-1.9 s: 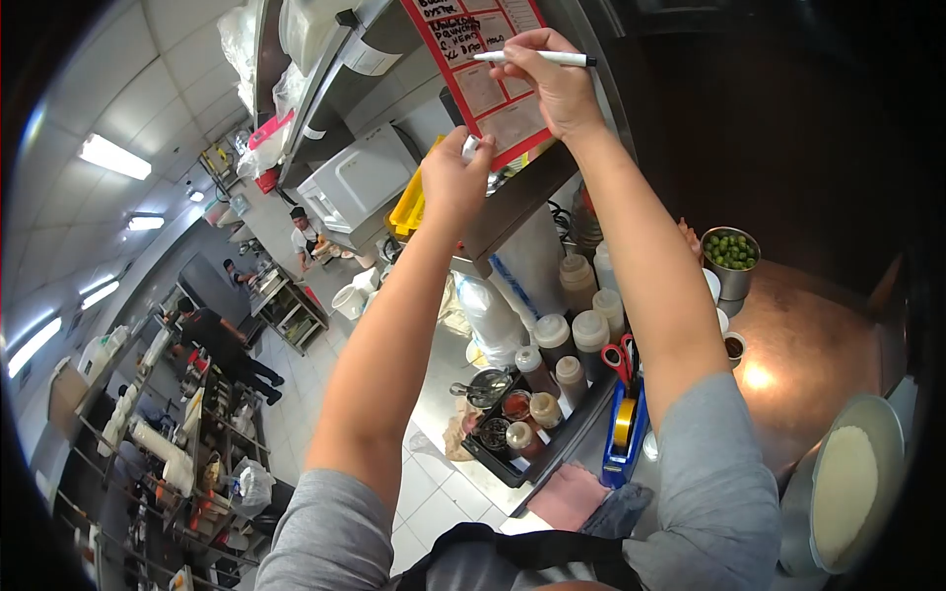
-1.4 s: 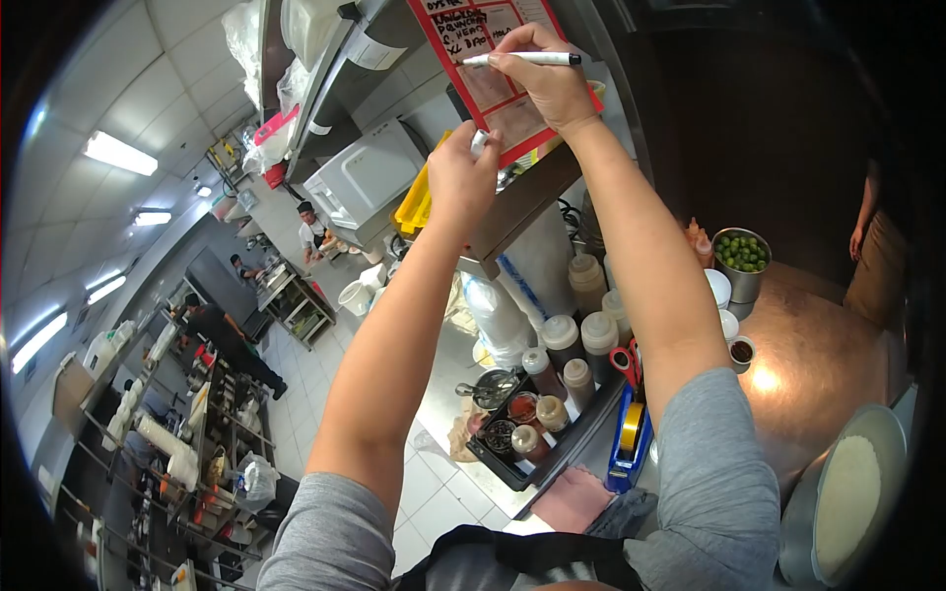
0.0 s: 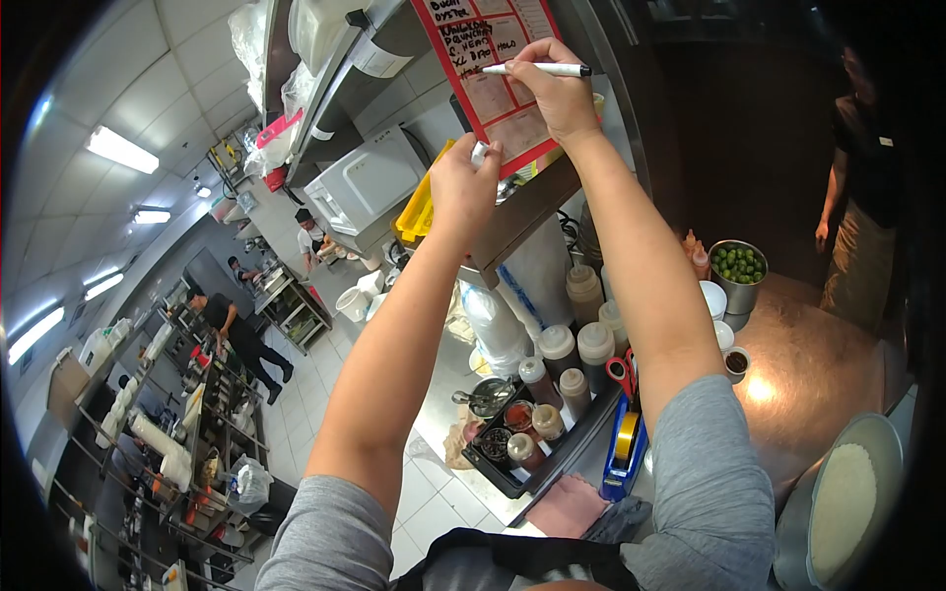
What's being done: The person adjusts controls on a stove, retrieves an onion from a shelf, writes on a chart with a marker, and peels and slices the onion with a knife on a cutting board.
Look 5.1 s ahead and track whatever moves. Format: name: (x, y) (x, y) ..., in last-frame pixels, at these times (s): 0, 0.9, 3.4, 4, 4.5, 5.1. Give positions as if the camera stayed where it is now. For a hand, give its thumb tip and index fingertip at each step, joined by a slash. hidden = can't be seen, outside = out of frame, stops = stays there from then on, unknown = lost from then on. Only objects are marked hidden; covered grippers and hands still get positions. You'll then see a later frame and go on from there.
white marker with black end: (537, 69) (549, 67) hidden (468, 233) hidden hidden
small red onion: hidden hidden (468, 432) (468, 432) (467, 430) (365, 465)

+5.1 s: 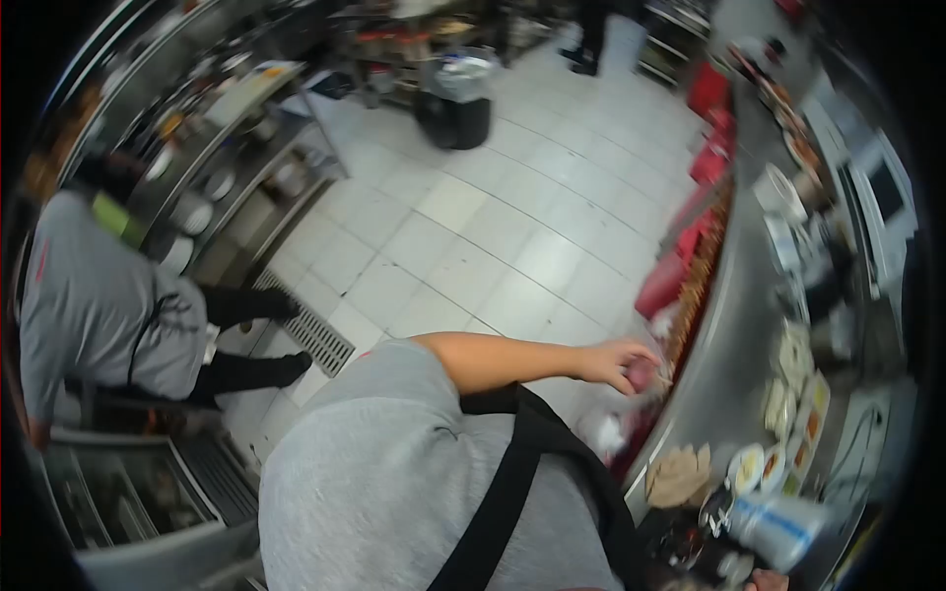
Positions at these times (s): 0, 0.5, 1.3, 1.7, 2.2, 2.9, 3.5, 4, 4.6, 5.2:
small red onion: (640, 371) (307, 257) (233, 170) (226, 115) (241, 83) (242, 82) (242, 83) (241, 84) (239, 85) (236, 90)
knife with orange handle: hidden (265, 70) (265, 70) (265, 70) (263, 63) (251, 67) (248, 72) (243, 79) (248, 78) (245, 71)
left hand: (625, 394)/(653, 365) (295, 255)/(300, 243) (230, 158)/(225, 167) (232, 107)/(223, 109) (244, 81)/(238, 78) (245, 80)/(240, 77) (245, 80)/(240, 77) (250, 83)/(244, 79) (245, 81)/(237, 80) (240, 86)/(232, 85)
right hand: (752, 582)/(760, 572) (498, 139)/(518, 134) (326, 1)/(328, 0) (257, 59)/(258, 53) (268, 63)/(267, 59) (262, 62)/(253, 60) (258, 68)/(250, 66) (257, 73)/(248, 73) (258, 73)/(250, 71) (254, 66)/(246, 64)

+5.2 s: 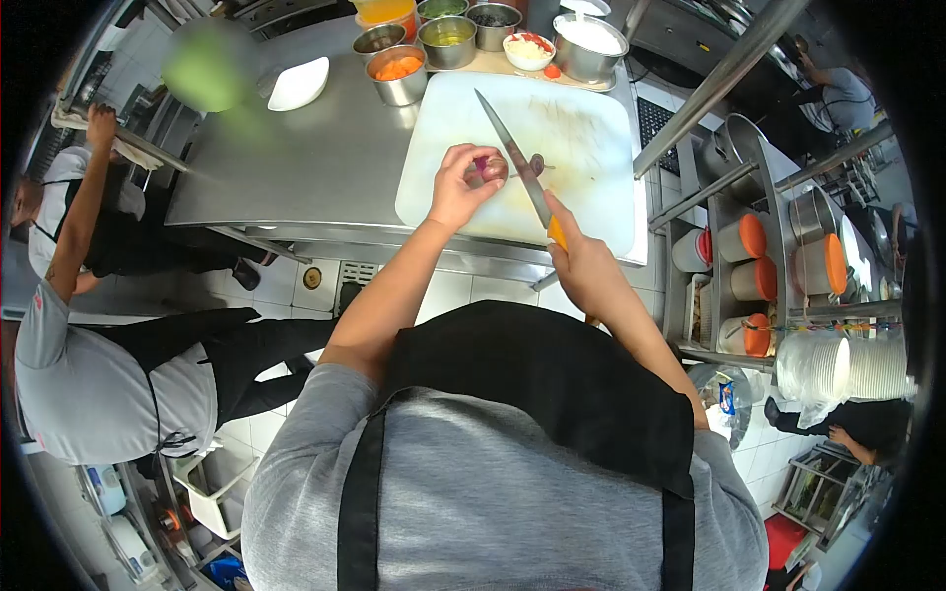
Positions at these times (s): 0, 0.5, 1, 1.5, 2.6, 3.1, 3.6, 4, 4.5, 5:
small red onion: (489, 168) (495, 171) (495, 169) (497, 169) (466, 149) (466, 149) (464, 146) (463, 144) (475, 146) (494, 147)
knife with orange handle: (537, 195) (534, 204) (529, 197) (516, 177) (685, 352) (696, 432) (701, 349) (551, 186) (505, 148) (529, 158)
left hand: (500, 184)/(491, 154) (504, 187)/(503, 157) (503, 185)/(502, 155) (504, 182)/(502, 153) (541, 167)/(550, 162) (772, 412)/(787, 391) (509, 175)/(512, 125) (472, 158)/(470, 132) (457, 129)/(483, 132) (508, 156)/(509, 144)
right hand: (556, 247)/(554, 193) (553, 257)/(551, 203) (545, 252)/(543, 199) (525, 212)/(524, 171) (664, 391)/(693, 358) (675, 466)/(699, 444) (685, 389)/(693, 378) (563, 234)/(561, 212) (519, 189)/(516, 166) (542, 195)/(543, 176)

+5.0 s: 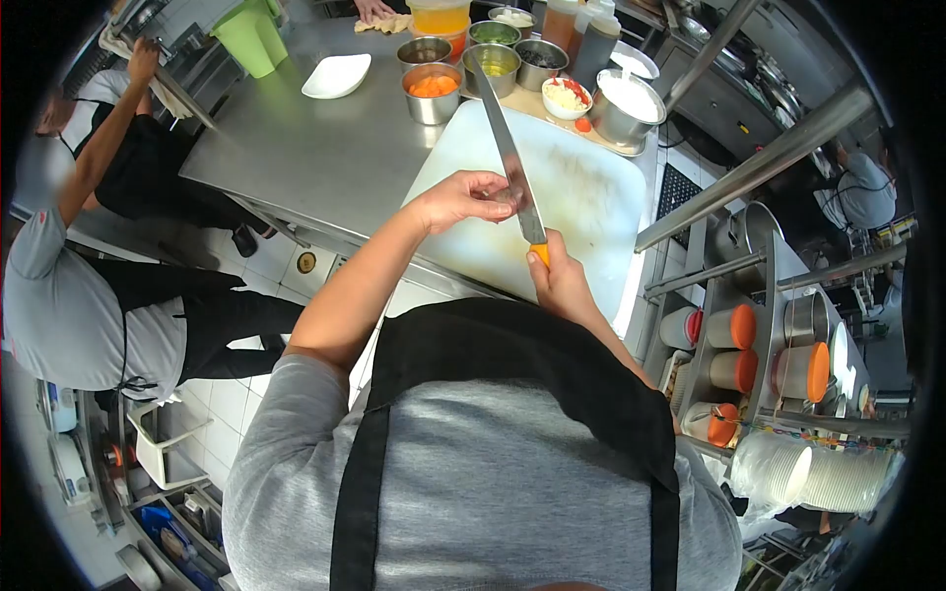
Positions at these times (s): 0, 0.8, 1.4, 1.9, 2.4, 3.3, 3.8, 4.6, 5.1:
small red onion: (500, 195) (489, 180) (493, 189) (488, 195) (490, 199) (491, 210) (488, 205) (497, 216) (494, 214)
knife with orange handle: (529, 216) (533, 201) (499, 193) (520, 188) (521, 190) (533, 192) (520, 199) (538, 191) (521, 207)
left hand: (508, 210)/(514, 196) (503, 206)/(502, 169) (505, 212)/(499, 170) (508, 216)/(490, 175) (509, 222)/(496, 180) (499, 228)/(495, 195) (505, 225)/(484, 189) (494, 224)/(504, 195) (498, 222)/(497, 198)
right hand: (532, 256)/(539, 237) (543, 242)/(543, 220) (513, 227)/(524, 185) (534, 203)/(518, 214) (538, 201)/(526, 228) (548, 206)/(538, 240) (539, 215)/(519, 236) (556, 205)/(544, 237) (540, 217)/(527, 251)

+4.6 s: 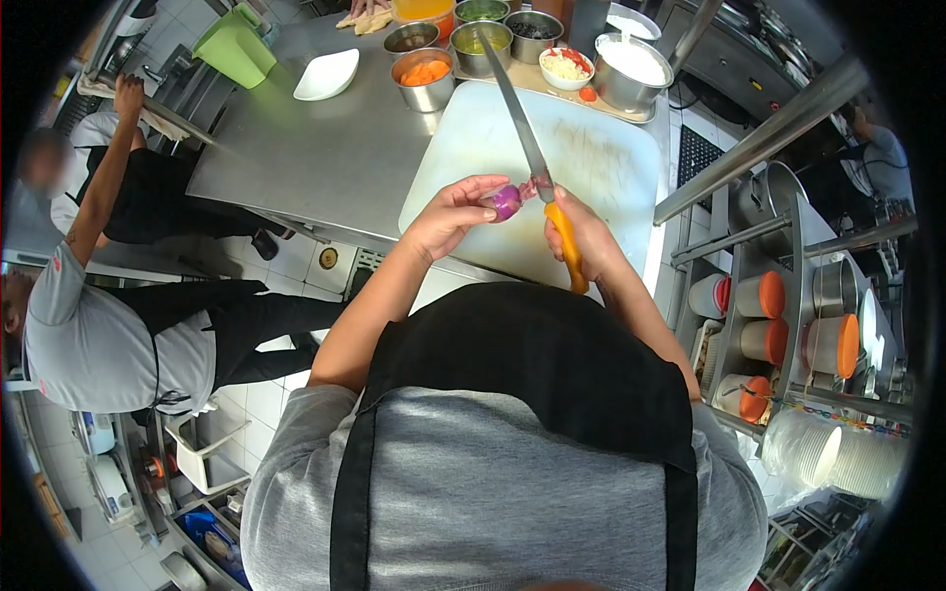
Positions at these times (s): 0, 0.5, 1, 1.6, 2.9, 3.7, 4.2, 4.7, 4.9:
knife with orange handle: (540, 173) (521, 193) (528, 189) (537, 179) (546, 185) (529, 194) stops
right hand: (560, 187)/(552, 221) (543, 202)/(533, 239) (547, 201)/(537, 232) (558, 191)/(545, 229) (565, 200)/(554, 241) (550, 205)/(526, 219) (547, 209)/(522, 219) (544, 210)/(522, 211) (546, 209)/(527, 219)

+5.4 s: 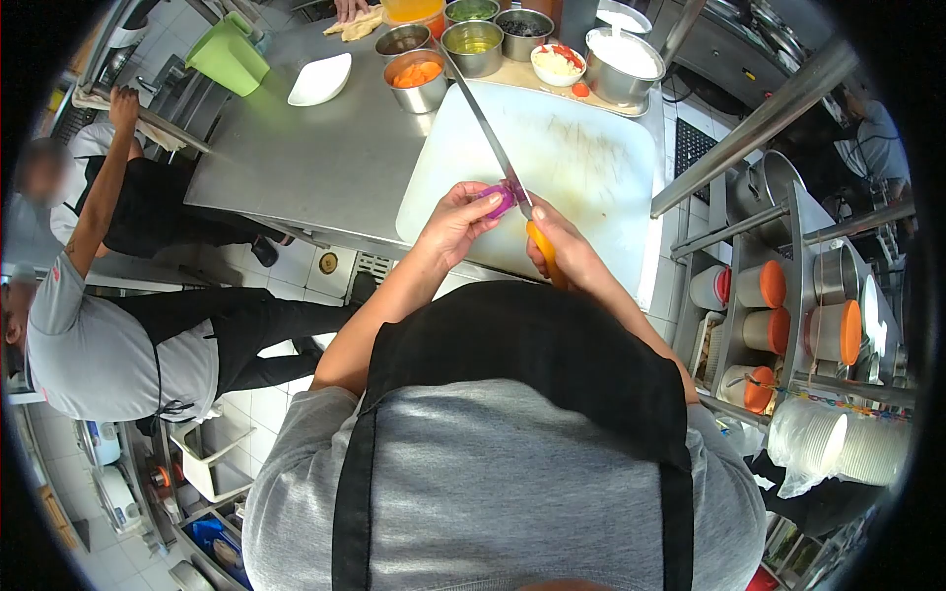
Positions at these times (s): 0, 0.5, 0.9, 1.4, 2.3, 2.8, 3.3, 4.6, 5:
knife with orange handle: (520, 194) (534, 188) (522, 192) (525, 190) (526, 186) (537, 180) (534, 177) (533, 186) (536, 190)
left hand: (494, 194)/(488, 189) (488, 196)/(491, 182) (493, 195)/(491, 183) (494, 199)/(491, 182) (494, 201)/(492, 179) (488, 188)/(494, 171) (493, 186)/(500, 173) (492, 195)/(504, 185) (489, 199)/(502, 189)
right hand: (537, 207)/(522, 198) (553, 201)/(532, 207) (544, 202)/(521, 198) (545, 201)/(520, 210) (549, 199)/(528, 221) (557, 193)/(539, 218) (558, 189)/(530, 198) (558, 199)/(528, 205) (558, 203)/(529, 214)

